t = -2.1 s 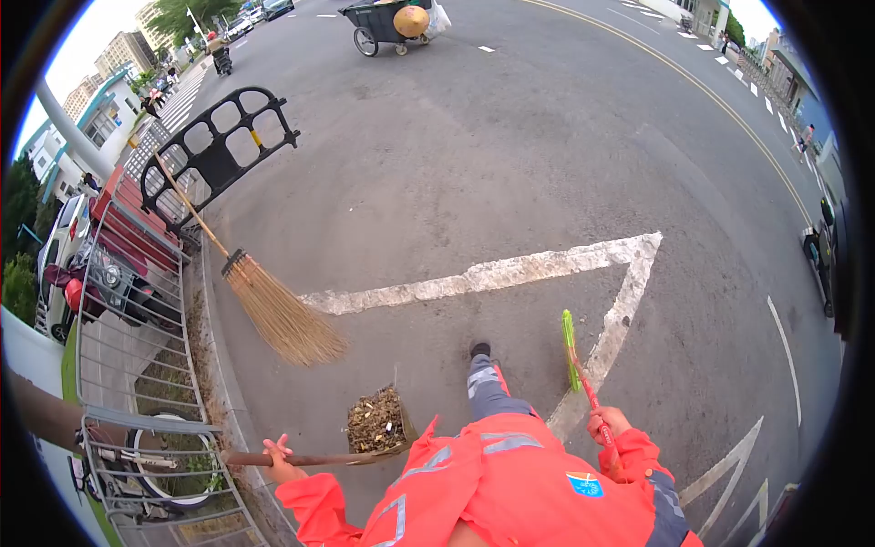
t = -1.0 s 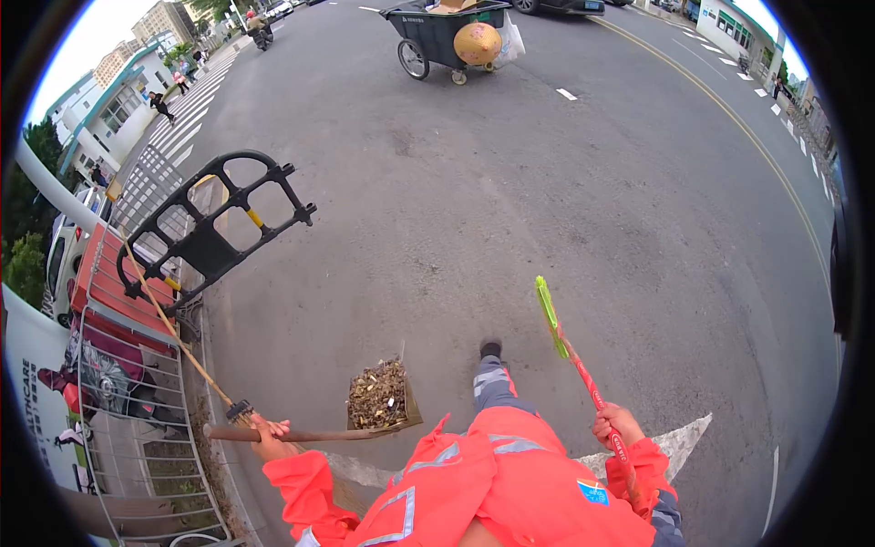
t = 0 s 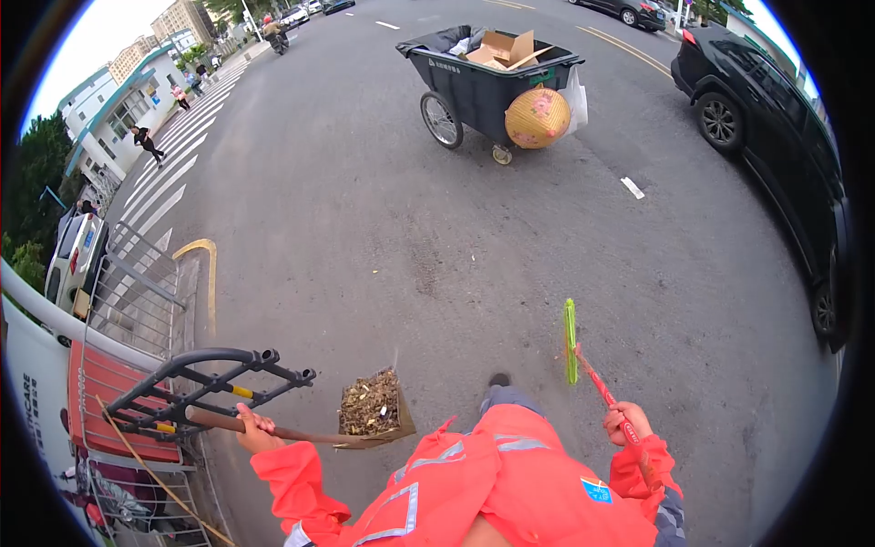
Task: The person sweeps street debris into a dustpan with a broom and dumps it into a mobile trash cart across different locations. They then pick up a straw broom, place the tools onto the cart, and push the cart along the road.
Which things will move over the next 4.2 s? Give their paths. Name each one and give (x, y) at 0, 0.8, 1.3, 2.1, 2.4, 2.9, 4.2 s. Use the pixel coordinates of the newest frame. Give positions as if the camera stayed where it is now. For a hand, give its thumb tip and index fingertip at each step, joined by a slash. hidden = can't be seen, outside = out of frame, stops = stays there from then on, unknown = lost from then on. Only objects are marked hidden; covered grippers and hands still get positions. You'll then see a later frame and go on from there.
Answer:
long-handled metal dustpan: (373, 410) (378, 117) (397, 37) outside outside outside (503, 10)
green broom with red handle: (593, 377) (534, 179) (530, 134) (504, 108) (485, 84) (479, 72) (395, 150)
left hand: (236, 407)/(252, 424) (289, 91)/(295, 103) outside outside outside (486, 6)/(487, 7) outside
right hand: (611, 405)/(615, 411) (546, 172)/(547, 173) (525, 137)/(530, 137) (509, 107)/(508, 107) (489, 82)/(486, 81) (481, 71)/(479, 70) (389, 142)/(389, 147)

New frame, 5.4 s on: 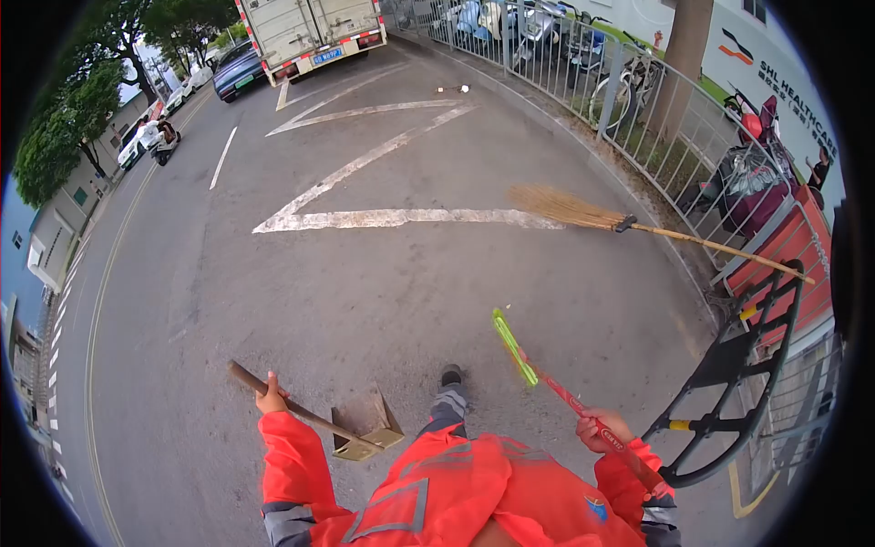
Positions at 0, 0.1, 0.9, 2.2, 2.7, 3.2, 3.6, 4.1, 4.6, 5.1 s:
long-handled metal dustpan: (362, 428) (357, 407) (425, 161) (444, 72) (433, 61) (432, 56) (432, 49) (426, 52) (420, 46) (425, 42)
green broom with red handle: (551, 384) (546, 348) (535, 127) (493, 49) (475, 38) (467, 35) (458, 42) (455, 38) (434, 44) (452, 37)
left hand: (268, 371)/(272, 385) (282, 346)/(283, 358) (366, 148)/(367, 158) (417, 64)/(417, 68) (416, 54)/(416, 58) (414, 48)/(413, 51) (415, 38)/(415, 40) (410, 47)/(410, 49) (417, 44)/(416, 44) (423, 40)/(422, 40)
right hand: (587, 412)/(583, 411) (580, 378)/(577, 376) (547, 135)/(549, 137) (500, 51)/(501, 52) (482, 39)/(483, 39) (471, 37)/(471, 37) (463, 45)/(463, 46) (463, 36)/(463, 37) (446, 42)/(446, 44) (467, 30)/(467, 32)

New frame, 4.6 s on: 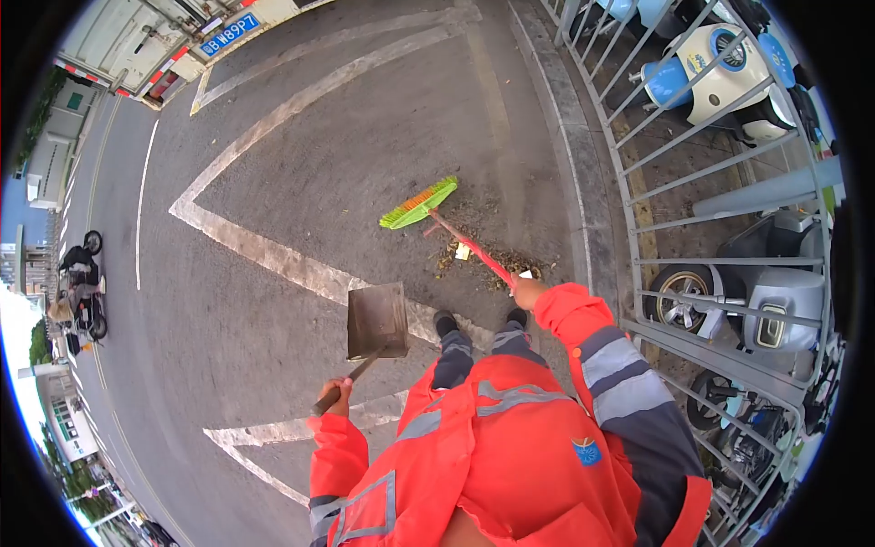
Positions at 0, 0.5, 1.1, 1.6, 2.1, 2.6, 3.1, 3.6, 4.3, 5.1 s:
long-handled metal dustpan: (377, 323) (400, 321) (423, 313) (450, 302) (454, 288) (475, 285) (473, 277) (462, 275) (450, 326) (436, 340)
green broom with red handle: (468, 243) (556, 281) (552, 277) (556, 262) (582, 310) (565, 306) (565, 291) (535, 284) (539, 279) (523, 337)
left hand: (348, 383)/(344, 388) (378, 372)/(373, 376) (408, 367)/(397, 367) (415, 340)/(406, 335) (428, 317)/(422, 315) (477, 324)/(471, 316) (490, 320)/(488, 313) (477, 316)/(472, 312) (445, 372)/(445, 372) (459, 379)/(459, 372)
right hand: (515, 291)/(514, 272) (631, 326)/(624, 314) (620, 321)/(608, 300) (586, 303)/(582, 306) (618, 383)/(617, 371) (586, 383)/(592, 381) (593, 373)/(595, 367) (610, 377)/(605, 370) (600, 330)/(591, 305) (579, 397)/(571, 381)

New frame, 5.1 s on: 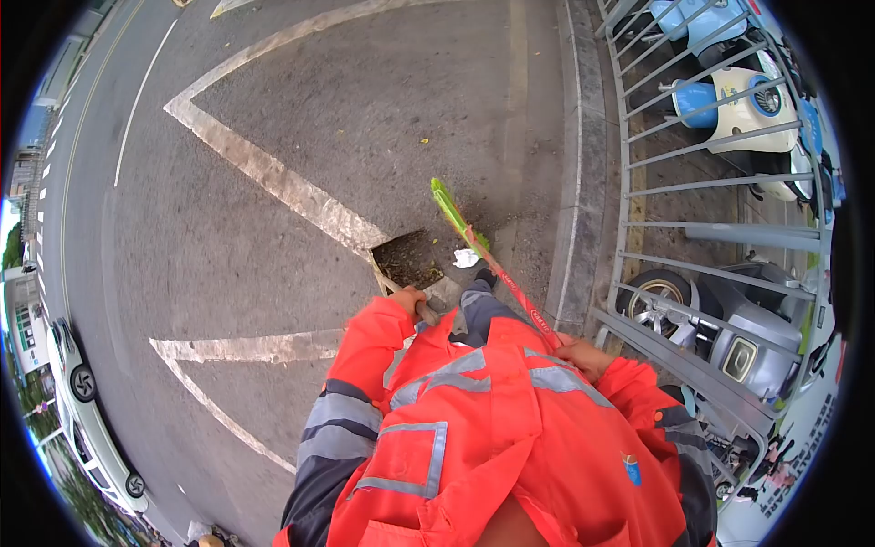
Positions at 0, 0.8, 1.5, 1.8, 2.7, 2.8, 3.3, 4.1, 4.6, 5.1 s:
long-handled metal dustpan: (406, 263) (395, 271) (393, 278) (408, 282) (425, 303) (418, 327) (363, 435) (327, 533) (311, 546) outside
green broom with red handle: (502, 275) (452, 285) (437, 284) (469, 292) (555, 274) (564, 284) (494, 318) (243, 463) (225, 493) (227, 523)
left hand: (421, 311)/(423, 303) (413, 309)/(412, 303) (396, 305)/(397, 309) (404, 325)/(398, 321) (387, 366)/(378, 371) (373, 389)/(368, 395) (340, 473)/(347, 474) outside outside outside
right hand: (549, 355)/(543, 336) (535, 355)/(521, 335) (541, 355)/(522, 336) (538, 391)/(525, 368) (586, 337)/(579, 327) (580, 332)/(579, 330) (501, 344)/(505, 344) (253, 455)/(251, 452) (223, 485)/(221, 484) (224, 518)/(222, 518)

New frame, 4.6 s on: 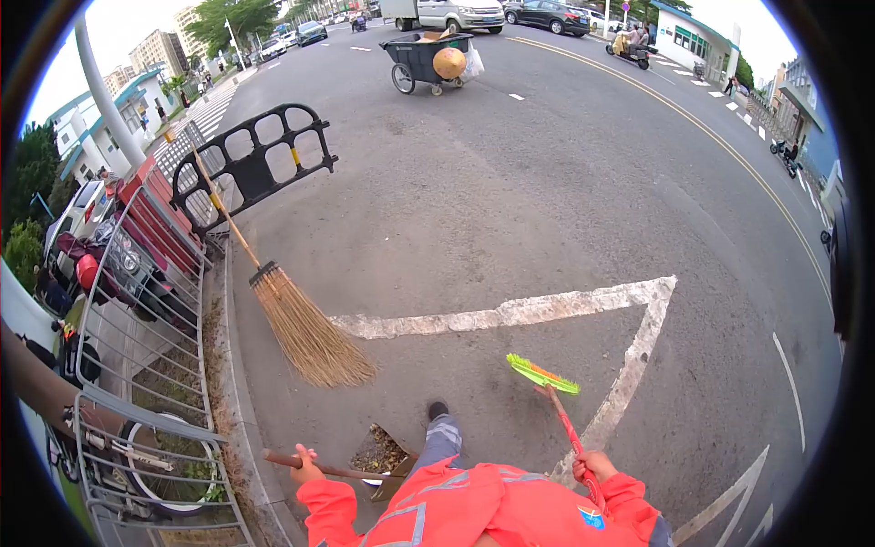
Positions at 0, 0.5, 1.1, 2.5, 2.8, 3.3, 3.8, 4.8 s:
long-handled metal dustpan: (381, 462) (361, 278) (382, 152) (378, 67) (380, 57) (386, 44) (383, 35) (405, 7)
green broom with red handle: (563, 416) (532, 313) (469, 179) (416, 75) (423, 64) (424, 33) (441, 47) (440, 55)
left hand: (296, 445)/(308, 456) (313, 278)/(315, 289) (335, 156)/(337, 162) (354, 69)/(356, 71) (358, 58)/(359, 60) (363, 41)/(365, 43) (362, 31)/(364, 34) (401, 16)/(399, 15)
right hand: (575, 457)/(579, 458) (530, 296)/(533, 297) (471, 144)/(472, 143) (413, 52)/(414, 54) (414, 43)/(416, 45) (418, 27)/(419, 26) (425, 40)/(428, 40) (427, 40)/(427, 42)

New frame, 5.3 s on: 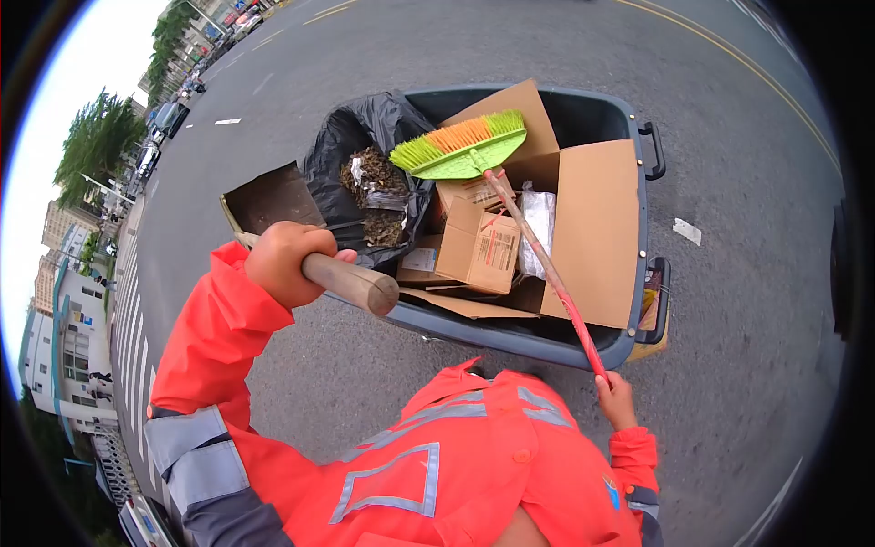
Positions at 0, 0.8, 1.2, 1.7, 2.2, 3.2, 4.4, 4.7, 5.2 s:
long-handled metal dustpan: (271, 205) (694, 527) (564, 463) (683, 451) hidden hidden hidden hidden hidden
green broom with red handle: (535, 245) (553, 241) (607, 342) (607, 342) hidden hidden hidden hidden hidden
left hand: (349, 264)/(324, 266) (566, 465)/(534, 446) (622, 460)/(627, 449) (614, 482)/(623, 475) outside unknown
right hand: (599, 379)/(598, 381) (607, 396)/(622, 392) outside outside outside unknown

